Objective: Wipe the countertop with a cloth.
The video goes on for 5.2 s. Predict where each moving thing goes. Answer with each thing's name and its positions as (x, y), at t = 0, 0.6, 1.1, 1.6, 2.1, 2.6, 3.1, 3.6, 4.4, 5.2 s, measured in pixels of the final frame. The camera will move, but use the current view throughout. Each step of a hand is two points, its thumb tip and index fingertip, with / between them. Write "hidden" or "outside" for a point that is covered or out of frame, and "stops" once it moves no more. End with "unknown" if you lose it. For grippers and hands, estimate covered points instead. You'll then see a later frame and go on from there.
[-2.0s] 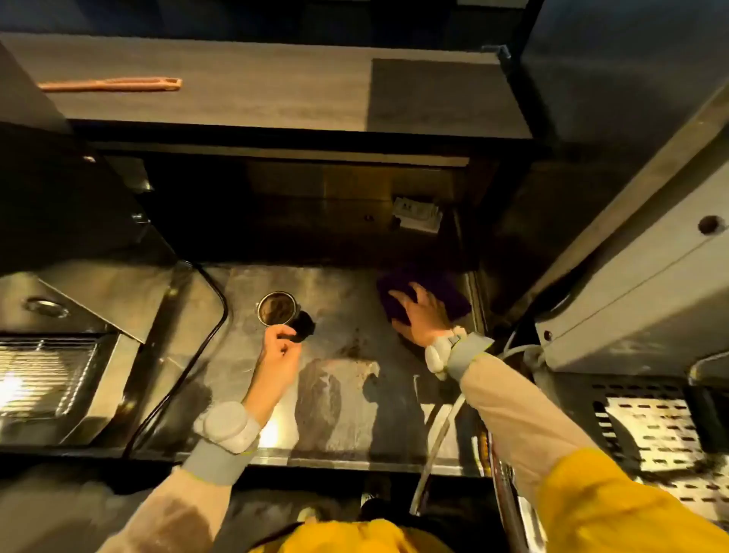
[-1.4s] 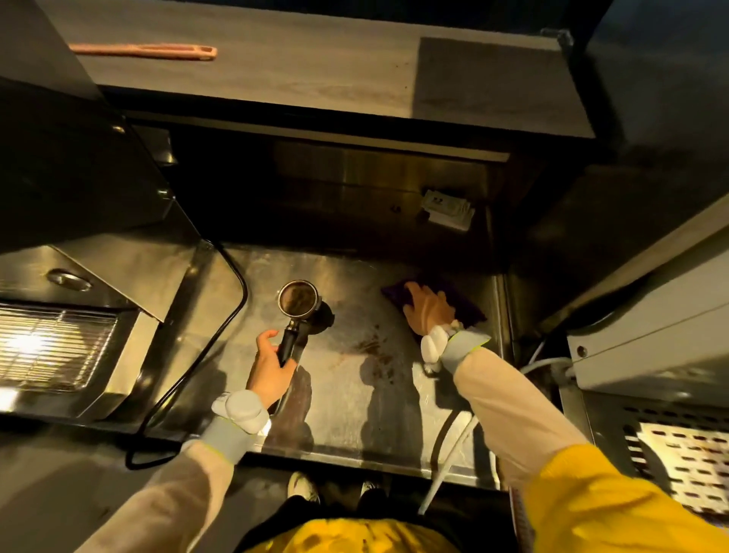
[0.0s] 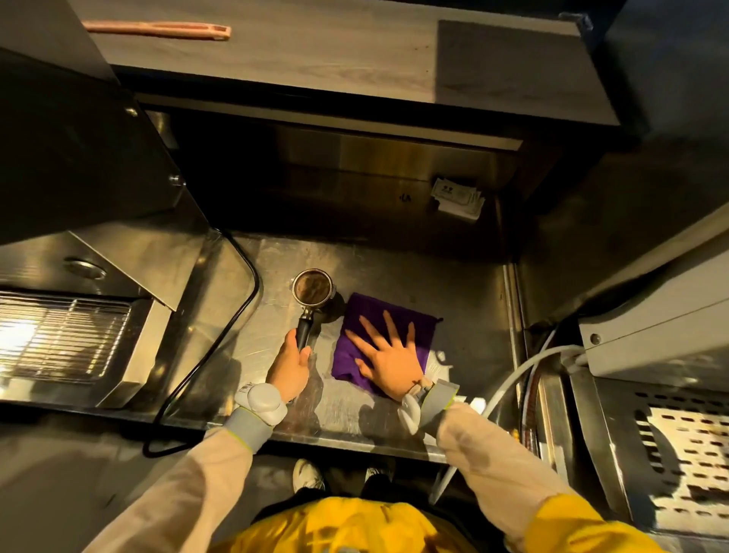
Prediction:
purple cloth: (383, 342) (423, 328) (367, 358) (380, 363) (422, 346) (373, 364) (408, 338) (450, 321) (394, 329) (455, 285)
right hand: (354, 359)/(349, 328) (401, 331)/(393, 311) (336, 367)/(338, 347) (380, 389)/(348, 364) (408, 360)/(403, 323) (342, 393)/(339, 367) (381, 346)/(378, 318) (441, 317)/(441, 299) (360, 345)/(363, 314) (422, 281)/(434, 259)

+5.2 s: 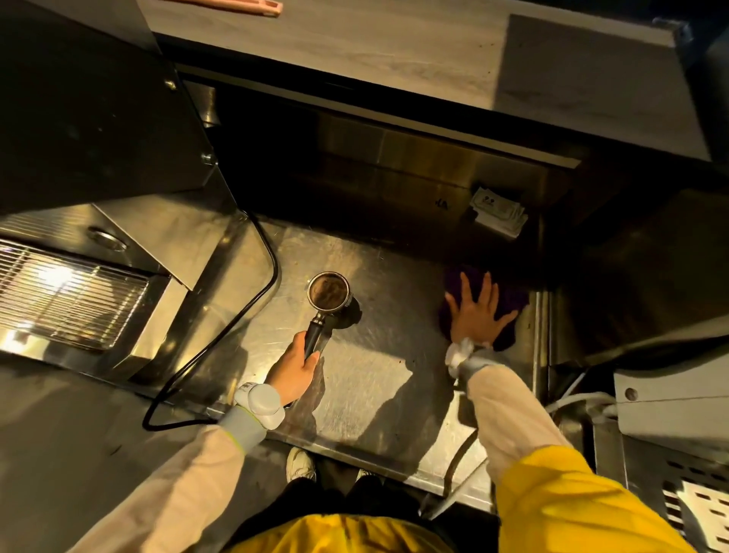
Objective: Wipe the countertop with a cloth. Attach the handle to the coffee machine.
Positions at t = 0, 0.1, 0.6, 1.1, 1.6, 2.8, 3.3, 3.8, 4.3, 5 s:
black-handled portafilter with coffee grounds: (317, 323) (317, 322) (318, 323) (317, 323) (317, 323) (342, 367) (406, 465) outside outside outside
left hand: (314, 351)/(309, 336) (315, 351)/(310, 334) (316, 352)/(312, 335) (317, 352)/(312, 335) (317, 354)/(312, 347) (333, 391)/(331, 389) (395, 498)/(392, 495) outside outside outside
right hand: (446, 297)/(463, 275) (461, 292)/(479, 273) (456, 307)/(460, 286) (457, 316)/(463, 286) (463, 313)/(461, 297) (334, 364)/(329, 379) (396, 467)/(413, 507) outside outside outside

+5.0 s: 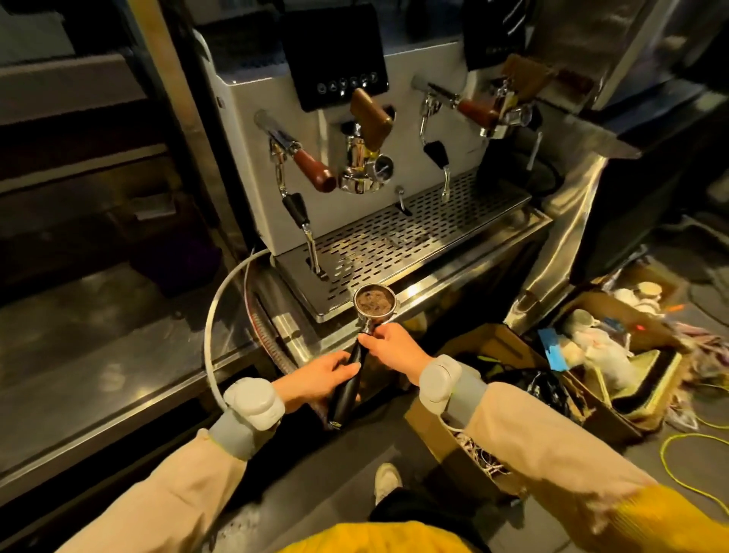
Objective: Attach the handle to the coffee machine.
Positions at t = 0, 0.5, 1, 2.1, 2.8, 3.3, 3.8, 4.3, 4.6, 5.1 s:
black-handled portafilter with coffee grounds: (363, 339) (391, 282) (364, 246) (346, 214) (346, 206) (346, 207) (354, 207) (361, 209) (370, 208) (372, 208)
left hand: (360, 363)/(360, 368) (395, 298)/(395, 303) (363, 257)/(368, 262) (351, 233)/(345, 233) (348, 226)/(342, 226) (350, 224)/(346, 222) (363, 224)/(351, 230) (381, 229)/(367, 232) (395, 219)/(385, 223) (400, 220)/(393, 221)
right hand: (356, 336)/(368, 351) (388, 275)/(400, 285) (361, 238)/(374, 247) (348, 206)/(351, 217) unknown

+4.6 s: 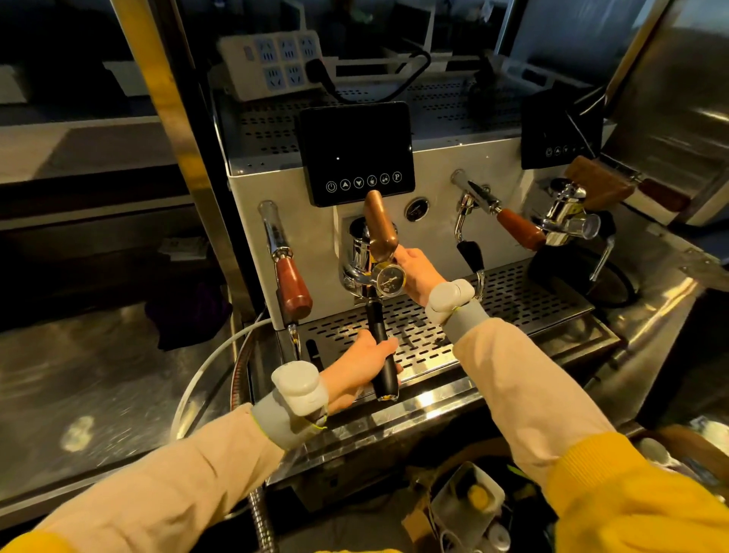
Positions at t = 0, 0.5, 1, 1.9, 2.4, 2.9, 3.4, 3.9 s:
left hand: (397, 339)/(385, 338) (402, 341)/(395, 339) (386, 344)/(389, 344) (338, 314)/(344, 267) (332, 313)/(340, 272) (333, 315)/(342, 270) (337, 323)/(344, 270) (338, 327)/(343, 272)
right hand: (384, 247)/(381, 265) (385, 246)/(380, 264) (404, 308)/(391, 320) (362, 343)/(363, 319) (374, 342)/(370, 319) (374, 335)/(382, 320) (386, 344)/(386, 314) (383, 344)/(390, 314)

